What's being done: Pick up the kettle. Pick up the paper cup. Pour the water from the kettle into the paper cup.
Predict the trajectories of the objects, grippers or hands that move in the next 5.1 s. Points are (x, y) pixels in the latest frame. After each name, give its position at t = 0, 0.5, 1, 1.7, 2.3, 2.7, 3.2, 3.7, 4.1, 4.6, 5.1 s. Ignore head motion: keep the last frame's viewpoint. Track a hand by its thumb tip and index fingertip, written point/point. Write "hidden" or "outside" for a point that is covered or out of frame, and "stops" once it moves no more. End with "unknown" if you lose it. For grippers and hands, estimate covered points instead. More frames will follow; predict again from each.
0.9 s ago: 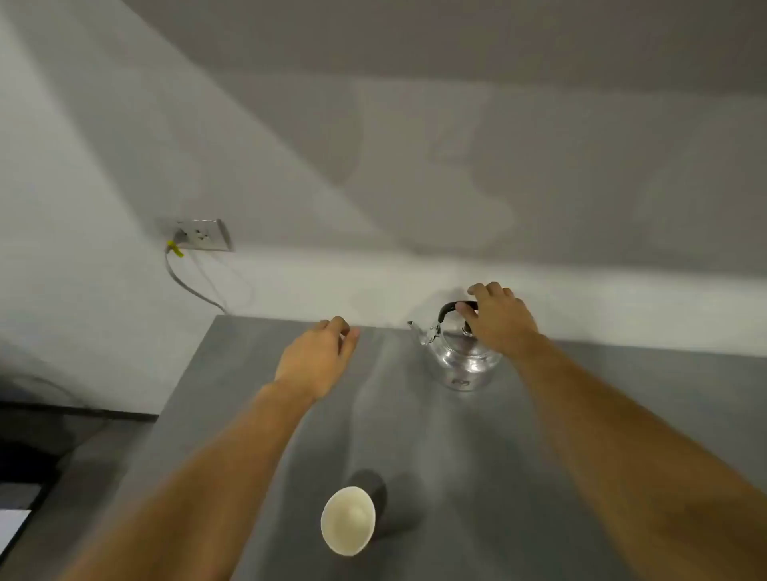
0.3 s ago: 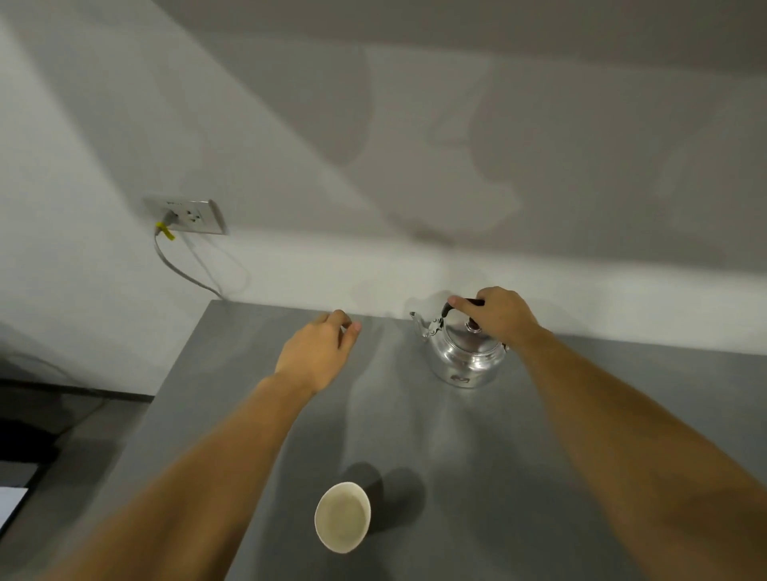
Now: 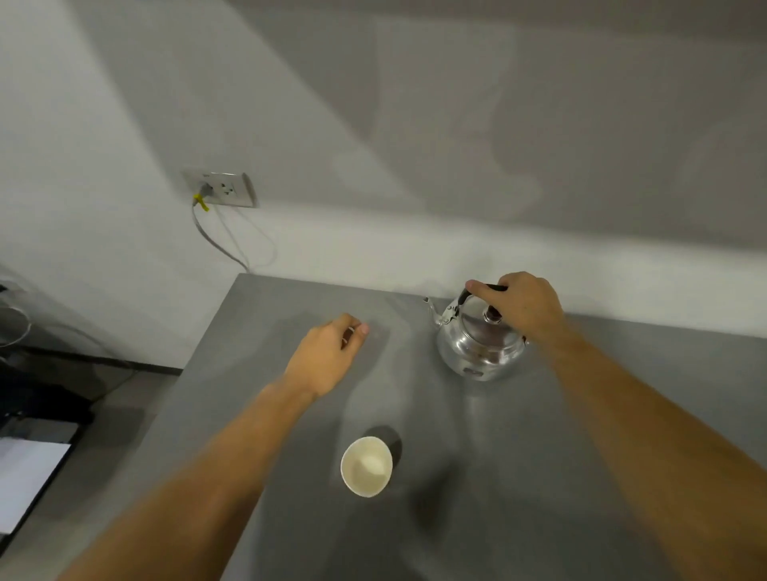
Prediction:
silver metal kettle with black handle: (479, 340) (478, 416) (471, 474) (467, 451) (480, 427) (479, 426) stops
paper cup with white interior: (367, 466) (364, 468) (370, 458) (373, 454) stops
left hand: (363, 326)/(359, 334) (365, 498)/(351, 451) (389, 495)/(374, 443) (392, 484)/(378, 442) stops
right hand: (469, 281)/(503, 311) (474, 342)/(526, 383) (441, 411)/(498, 437) (397, 433)/(435, 427) (381, 427)/(421, 427) (379, 428)/(419, 433) (375, 429)/(414, 428) (377, 431)/(416, 438) (380, 430)/(414, 436) stops

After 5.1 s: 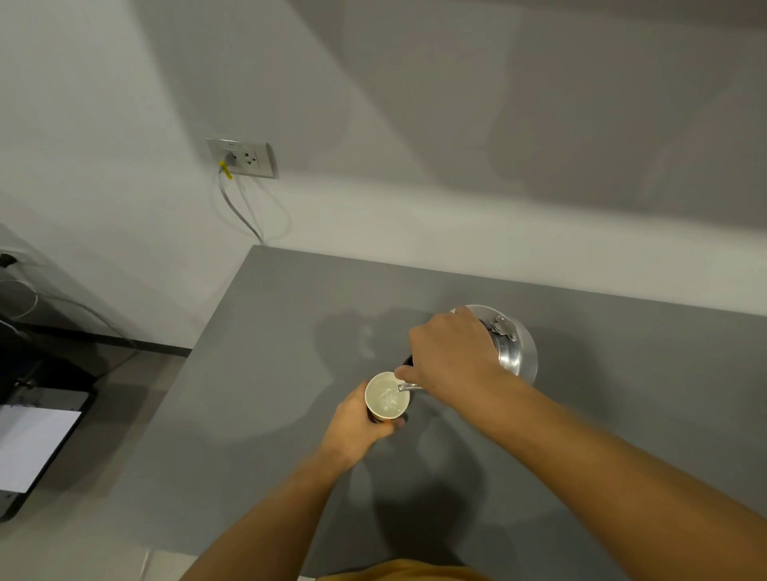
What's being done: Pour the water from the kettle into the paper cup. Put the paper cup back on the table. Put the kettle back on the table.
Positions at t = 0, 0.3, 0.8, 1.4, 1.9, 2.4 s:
silver metal kettle with black handle: (487, 355) (487, 354) (480, 390) (489, 408) (498, 338) (488, 283)
left hand: (404, 426)/(393, 384) (407, 425)/(394, 386) (406, 426)/(389, 388) (406, 422)/(384, 375) (385, 308)/(381, 329) (400, 273)/(399, 294)
right hand: (400, 362)/(430, 358) (400, 362)/(430, 358) (430, 360)/(470, 364) (467, 353)/(522, 369) (489, 289)/(534, 309) (478, 232)/(511, 254)

